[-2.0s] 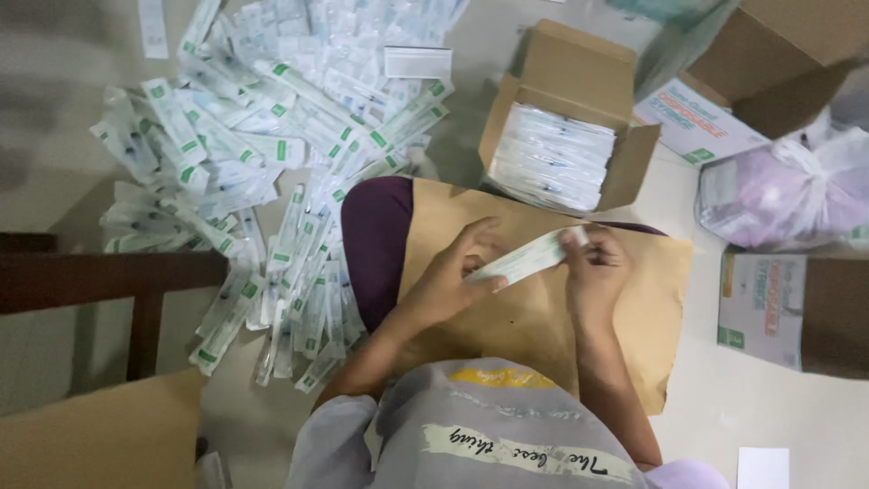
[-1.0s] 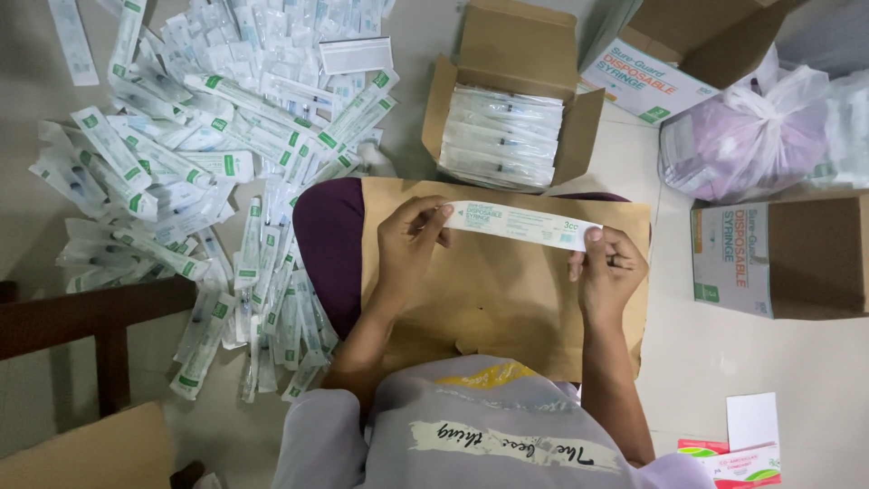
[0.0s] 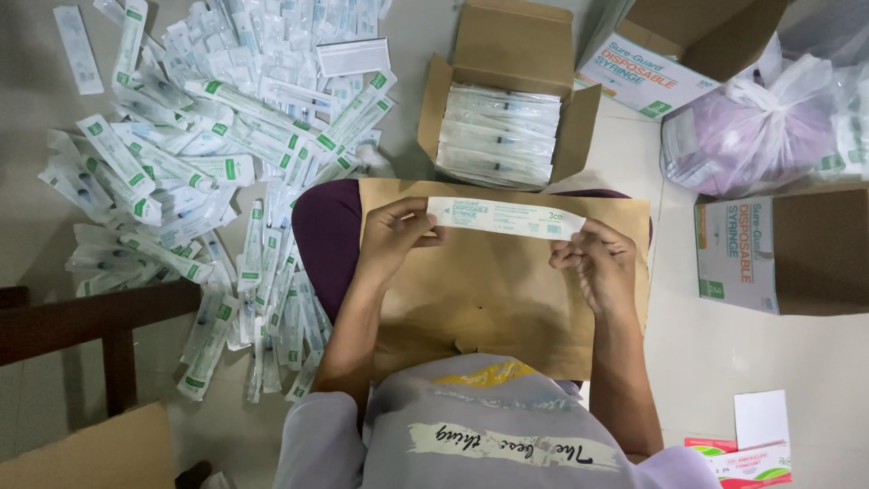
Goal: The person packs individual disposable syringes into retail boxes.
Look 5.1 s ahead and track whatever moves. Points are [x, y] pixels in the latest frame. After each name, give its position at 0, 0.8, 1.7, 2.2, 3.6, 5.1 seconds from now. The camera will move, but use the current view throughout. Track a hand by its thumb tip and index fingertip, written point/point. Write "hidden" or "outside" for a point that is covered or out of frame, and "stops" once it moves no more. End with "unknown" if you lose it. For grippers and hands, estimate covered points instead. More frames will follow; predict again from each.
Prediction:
wrapped disposable syringe: [506, 219] [506, 219] [506, 214] [496, 206] [505, 97] [500, 97]
left hand: [431, 215]/[439, 207] [432, 211]/[441, 209] [434, 210]/[442, 198] [435, 216]/[437, 209] [462, 105]/[462, 104] [478, 105]/[485, 103]
right hand: [582, 234]/[567, 223] [581, 236]/[569, 228] [592, 220]/[573, 229] [556, 236]/[559, 216] [542, 100]/[545, 92] [514, 107]/[514, 97]

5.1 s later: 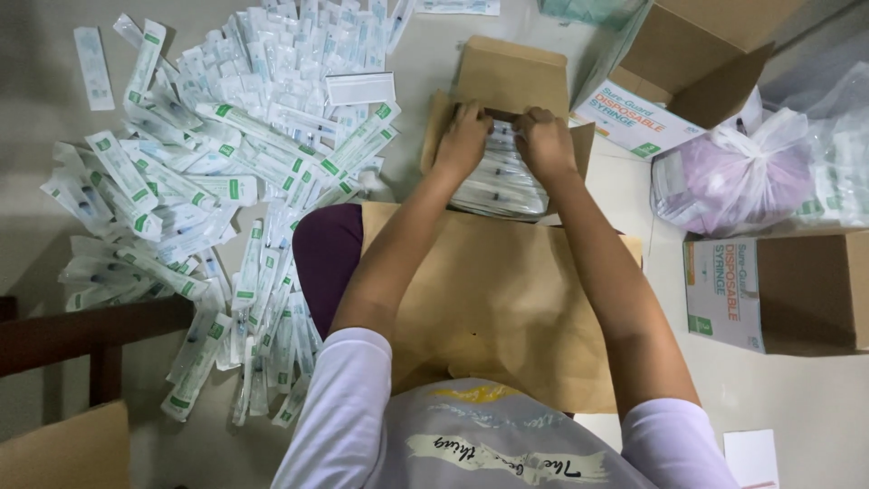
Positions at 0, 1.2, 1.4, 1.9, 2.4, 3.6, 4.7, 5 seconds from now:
wrapped disposable syringe: [504, 129] [484, 135] [477, 142] hidden hidden hidden hidden hidden
wrapped disposable syringe: hidden [171, 241] [171, 241] [171, 241] [161, 243] [214, 293] [451, 254] [469, 253]
left hand: [482, 136]/[488, 134] [466, 128]/[466, 114] [414, 152]/[405, 136] [202, 257]/[204, 264] [181, 257]/[155, 232] [233, 285]/[233, 285] [385, 255]/[392, 238] [400, 257]/[409, 246]
right hand: [517, 139]/[517, 129] [507, 139]/[505, 132] [479, 161]/[474, 158] [362, 263]/[346, 264] [359, 268]/[347, 269] [331, 270]/[320, 269] [524, 242]/[518, 245] [536, 250]/[533, 239]

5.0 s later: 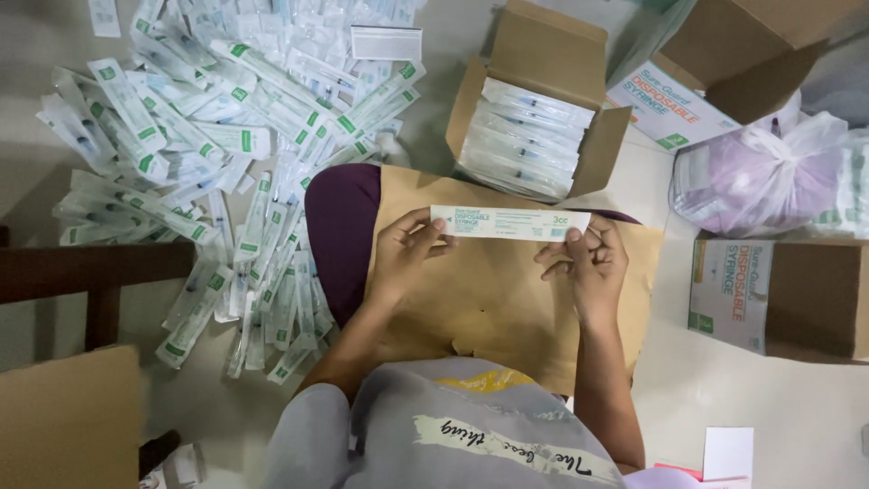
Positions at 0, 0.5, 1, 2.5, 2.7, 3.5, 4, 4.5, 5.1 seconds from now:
wrapped disposable syringe: [511, 224] [514, 225] [523, 226] [538, 154] [523, 130] [532, 136] hidden hidden hidden
left hand: [437, 222]/[445, 212] [444, 218]/[450, 203] [451, 216]/[459, 203] [529, 243]/[530, 211] [533, 226]/[533, 201] [523, 153]/[514, 111] [519, 152]/[509, 111] [517, 148]/[506, 110] [337, 166]/[331, 141]
right hand: [577, 229]/[574, 218] [580, 237]/[581, 222] [588, 241]/[583, 228] [552, 183]/[561, 171] [551, 149]/[556, 141] [541, 159]/[552, 128] [524, 157]/[548, 124] [523, 158]/[542, 123] [446, 165]/[456, 121]

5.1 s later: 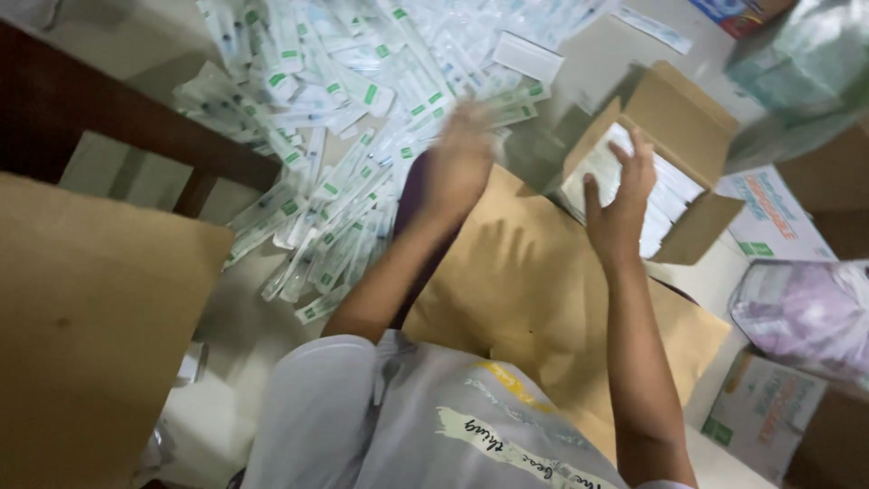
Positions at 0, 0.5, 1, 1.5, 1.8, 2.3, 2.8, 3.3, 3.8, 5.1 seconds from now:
wrapped disposable syringe: hidden hidden [349, 151] [405, 180] [462, 192] [586, 243] [632, 273] [634, 285] [632, 280] [643, 192]
left hand: [482, 142]/[487, 117] [350, 157]/[351, 146] [335, 165]/[336, 163] [334, 201]/[340, 205] [401, 190]/[404, 190] [520, 217]/[528, 215] [567, 235]/[577, 229] [568, 246]/[580, 238] [564, 242]/[575, 231] [619, 248]/[647, 232]
right hand: [589, 178]/[623, 141] [497, 206]/[504, 189] [481, 200]/[483, 183] [488, 184]/[486, 161] [525, 195]/[518, 194] [652, 270]/[632, 276] [692, 317]/[671, 311] [692, 330]/[678, 317] [694, 332]/[681, 314] [662, 219]/[666, 209]

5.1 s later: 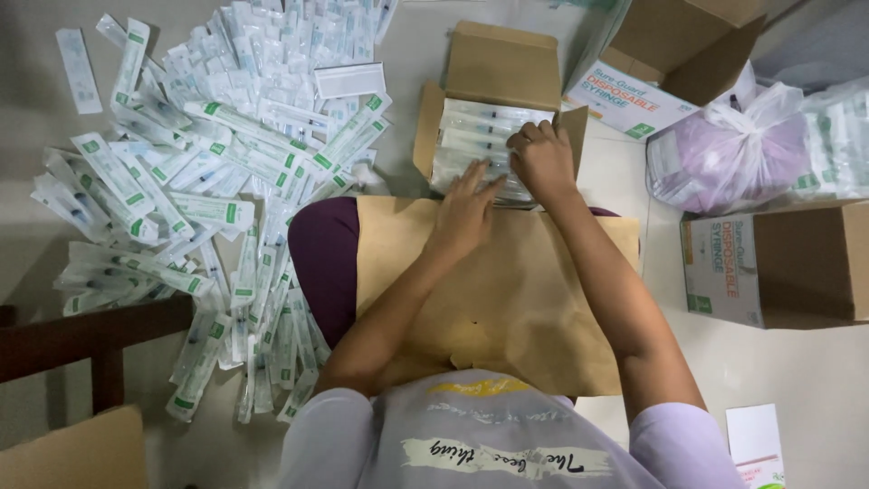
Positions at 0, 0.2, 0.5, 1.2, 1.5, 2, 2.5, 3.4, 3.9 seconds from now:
wrapped disposable syringe: [213, 269] [213, 269] [213, 269] [213, 269] [213, 269] [213, 269] [204, 266] [186, 255] [168, 264]
left hand: [491, 203]/[505, 177] [488, 180]/[487, 141] [487, 164]/[477, 129] [472, 164]/[463, 129] [439, 175]/[424, 138] [239, 227]/[235, 215] [216, 270]/[206, 268] [180, 263]/[172, 257] [163, 265]/[113, 269]
right hand: [515, 157]/[512, 148] [508, 156]/[506, 139] [494, 163]/[505, 129] [484, 162]/[495, 125] [465, 160]/[478, 130] [379, 206]/[375, 185] [347, 239]/[340, 229] [316, 258]/[304, 229] [318, 259]/[308, 240]

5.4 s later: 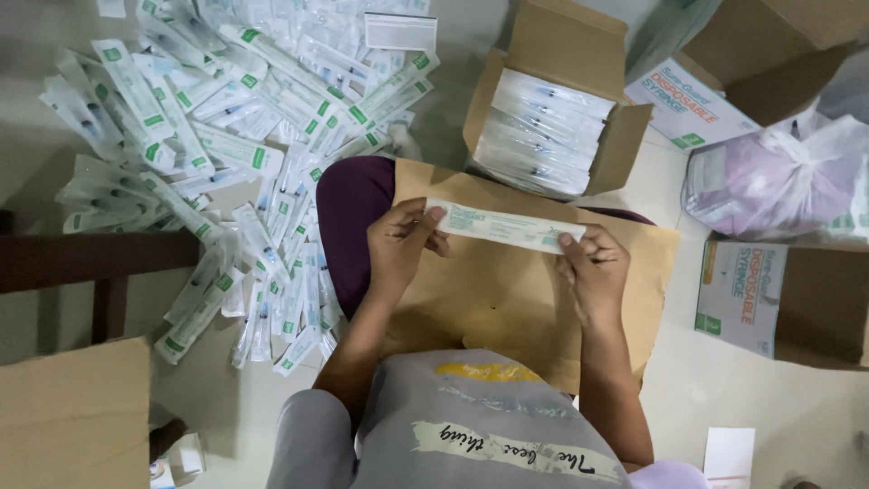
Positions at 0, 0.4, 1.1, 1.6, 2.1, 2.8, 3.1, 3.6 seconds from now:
wrapped disposable syringe: [505, 227] [533, 231] [542, 227] [538, 223] [543, 225] [560, 208] [555, 132] [538, 131]
left hand: [437, 214]/[440, 204] [461, 215]/[467, 203] [464, 210]/[472, 198] [455, 209]/[469, 196] [471, 217]/[473, 194] [514, 253]/[529, 243] [512, 252]/[523, 242] [512, 225]/[512, 255]
right hand: [565, 236]/[563, 235] [599, 242]/[590, 238] [603, 240]/[594, 238] [602, 250]/[597, 228] [613, 247]/[600, 232] [548, 229]/[558, 223] [572, 164]/[579, 154] [556, 156]/[554, 147]

